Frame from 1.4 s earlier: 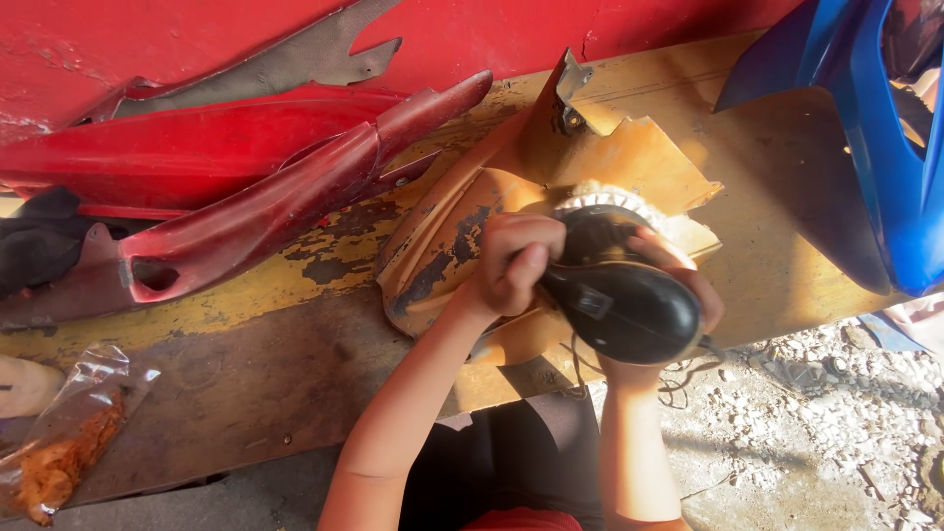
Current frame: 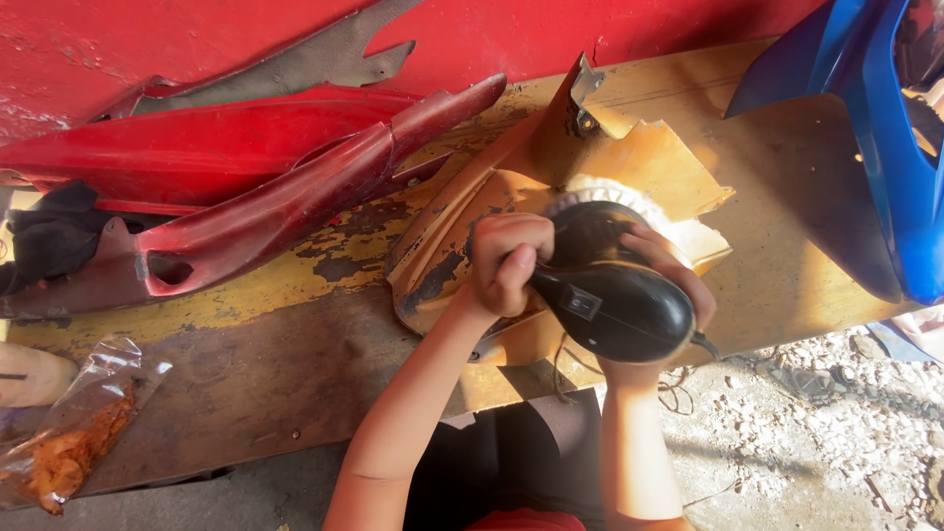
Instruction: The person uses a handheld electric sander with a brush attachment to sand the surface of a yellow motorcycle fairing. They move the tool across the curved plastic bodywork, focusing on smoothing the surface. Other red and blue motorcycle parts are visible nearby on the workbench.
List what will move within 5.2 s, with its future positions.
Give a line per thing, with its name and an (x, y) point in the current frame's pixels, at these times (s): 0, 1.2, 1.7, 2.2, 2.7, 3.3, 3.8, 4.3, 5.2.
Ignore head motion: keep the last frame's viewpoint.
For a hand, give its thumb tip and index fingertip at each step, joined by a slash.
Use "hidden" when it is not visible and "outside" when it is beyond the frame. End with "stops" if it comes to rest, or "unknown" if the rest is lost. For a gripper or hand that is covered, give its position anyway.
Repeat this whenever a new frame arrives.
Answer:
black electric sander with white pad: (608, 286) (554, 299) (518, 301) (489, 300) (460, 299) (436, 293) (418, 292) (400, 286) (406, 296)
left hand: (534, 258)/(530, 263) (470, 274)/(476, 277) (425, 290)/(439, 294) (390, 298)/(418, 306) (361, 304)/(392, 310) (343, 306)/(380, 313) (328, 310)/(369, 317) (310, 305)/(355, 314) (319, 318)/(355, 292)
right hand: (581, 277)/(667, 277) (533, 293)/(592, 274) (499, 303)/(544, 269) (471, 314)/(494, 275) (445, 311)/(463, 270) (425, 298)/(440, 259) (404, 299)/(420, 258) (382, 299)/(395, 248) (397, 319)/(395, 252)

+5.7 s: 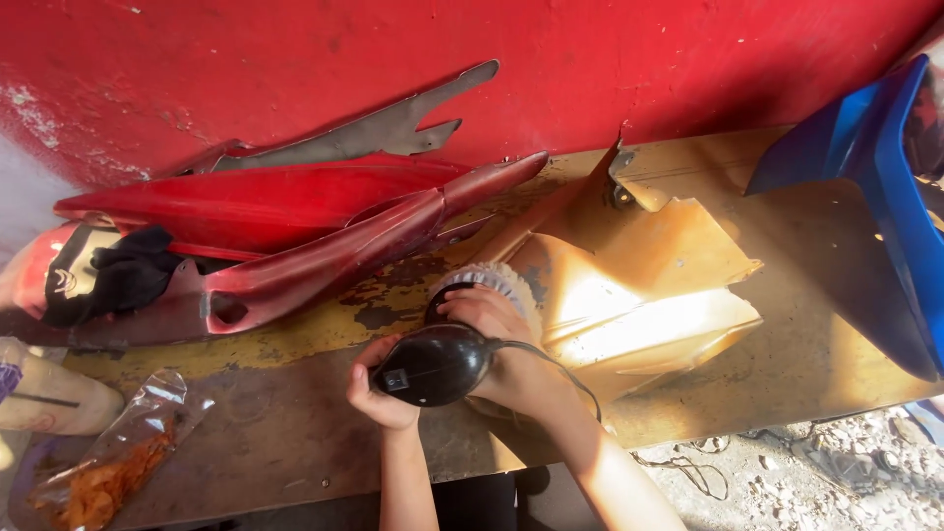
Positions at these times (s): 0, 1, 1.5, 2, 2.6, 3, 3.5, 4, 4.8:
black electric sander with white pad: (441, 351) (452, 363) (455, 356) (454, 359) (436, 355) (435, 361) (420, 370) (423, 372) (499, 418)
left hand: (352, 370)/(392, 342) (366, 373)/(403, 359) (367, 374)/(406, 357) (367, 376)/(397, 352) (355, 381)/(383, 350) (350, 385)/(382, 357) (342, 394)/(379, 369) (342, 393)/(378, 364) (401, 428)/(432, 426)
right hand: (442, 367)/(447, 308) (455, 388)/(459, 330) (458, 388)/(464, 320) (456, 383)/(460, 317) (443, 407)/(442, 326) (440, 397)/(443, 322) (430, 406)/(420, 335) (430, 411)/(429, 340) (487, 437)/(509, 401)

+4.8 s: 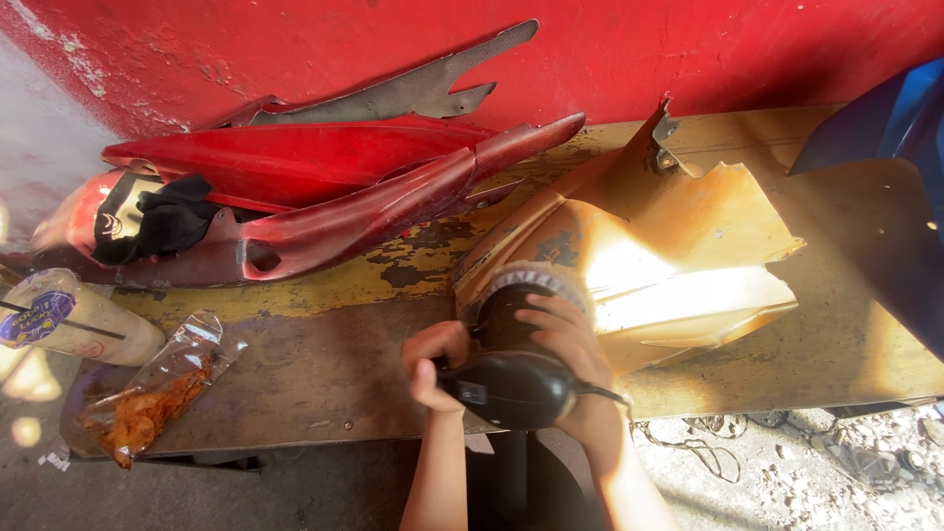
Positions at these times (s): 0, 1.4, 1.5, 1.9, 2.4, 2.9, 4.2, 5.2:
black electric sander with white pad: (516, 358) (582, 345) (593, 363) (633, 394) (667, 421) (648, 421) (688, 406) (719, 348)
left hand: (421, 359)/(451, 366) (505, 338)/(509, 344) (521, 356)/(520, 360) (596, 401)/(570, 394) (649, 460)/(617, 431) (630, 472)/(601, 444) (688, 445)/(651, 420) (696, 361)/(664, 352)
right hand: (503, 376)/(527, 339) (569, 346)/(604, 323) (574, 370)/(619, 344) (645, 403)/(672, 381) (658, 412)/(706, 415) (653, 416)/(681, 402) (678, 404)/(722, 406) (710, 347)/(775, 345)

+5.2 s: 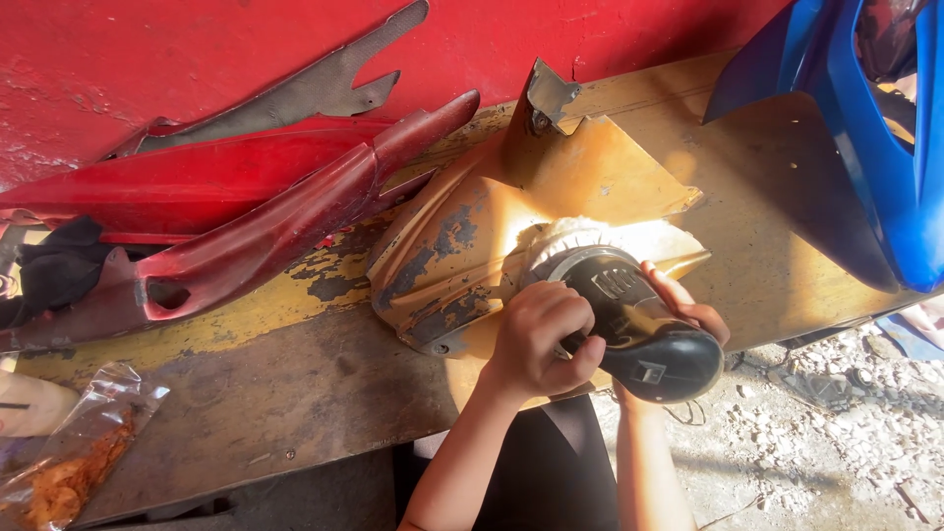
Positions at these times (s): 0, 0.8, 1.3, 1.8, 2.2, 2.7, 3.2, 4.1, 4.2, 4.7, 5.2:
black electric sander with white pad: (627, 322) (576, 238) (559, 233) (549, 225) (541, 225) (513, 219) (491, 212) (459, 206) (468, 212) (488, 217) (521, 231)
left hand: (603, 340)/(574, 336) (502, 207)/(496, 236) (489, 199)/(487, 225) (478, 192)/(475, 220) (470, 196)/(467, 224) (433, 192)/(439, 219) (406, 197)/(430, 191) (375, 205)/(396, 191) (387, 208)/(415, 225) (400, 208)/(420, 226) (440, 213)/(451, 218)
right hand: (621, 321)/(682, 307) (523, 261)/(612, 204) (510, 254)/(583, 191) (504, 252)/(583, 188) (503, 256)/(578, 187) (477, 251)/(546, 176) (449, 246)/(510, 168) (427, 242)/(477, 159) (436, 251)/(485, 169) (451, 251)/(509, 174) (485, 261)/(555, 185)

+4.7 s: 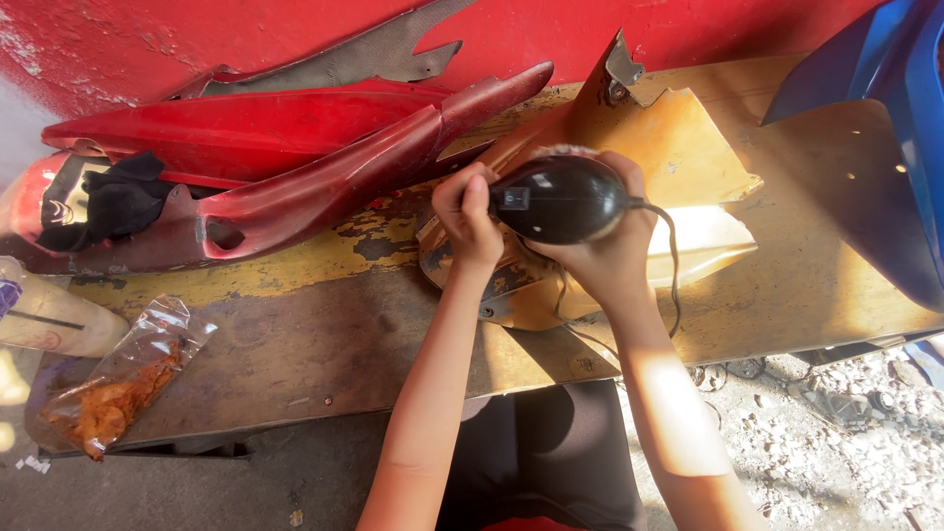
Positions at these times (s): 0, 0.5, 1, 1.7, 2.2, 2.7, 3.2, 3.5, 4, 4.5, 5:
black electric sander with white pad: (561, 199) (595, 215) (650, 237) (737, 258) (762, 283) (785, 295) (787, 293) (795, 306) (818, 302) (824, 298) (916, 319)
left hand: (475, 182)/(486, 203) (519, 189)/(524, 196) (588, 210)/(566, 228) (720, 245)/(675, 247) (767, 288)/(719, 280) (811, 324)/(772, 292) (823, 329)/(787, 291) (832, 344)/(793, 311) (868, 334)/(834, 296) (880, 326)/(876, 294) outside
right hand: (522, 228)/(593, 158) (554, 241)/(639, 172) (593, 255)/(694, 209) (675, 264)/(729, 236) (726, 274)/(776, 255) (793, 294)/(817, 274) (808, 300)/(836, 285) (838, 321)/(855, 298) (864, 325)/(865, 289) (834, 310)/(855, 283) (834, 271)/(887, 267)

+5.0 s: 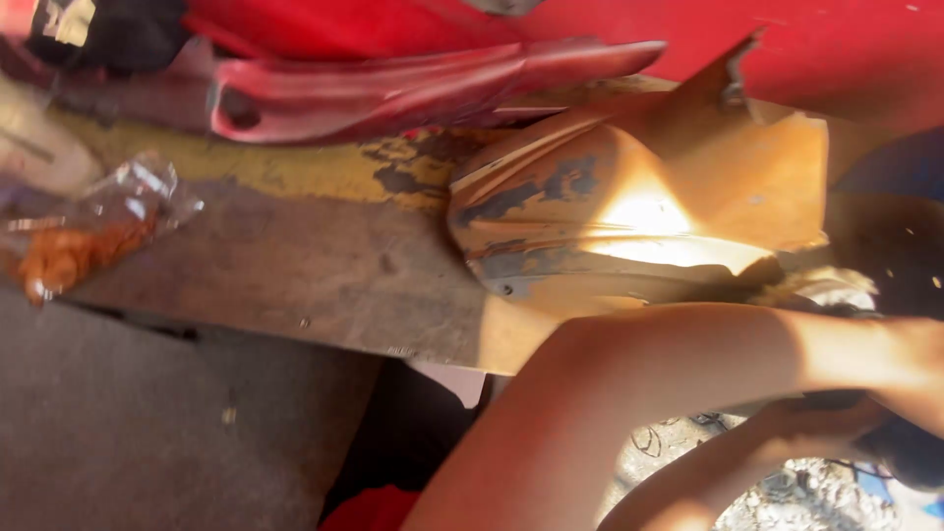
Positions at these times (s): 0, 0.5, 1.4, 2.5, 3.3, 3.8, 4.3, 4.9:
black electric sander with white pad: (878, 376) (799, 316) (814, 336) (796, 350) (771, 339) (754, 345) (697, 300) (636, 280)
left hand: outside (921, 388)/(883, 353) (870, 372)/(843, 343) (805, 356)/(760, 329) (753, 309)/(713, 299) (748, 338)/(700, 311) (668, 255)/(659, 259) (583, 237)/(575, 239)
right hand: (803, 321)/(856, 323) (803, 321)/(848, 323) (804, 328)/(869, 345) (745, 329)/(824, 323) (710, 314)/(823, 325) (712, 322)/(780, 321) (640, 291)/(747, 292) (576, 293)/(690, 259)

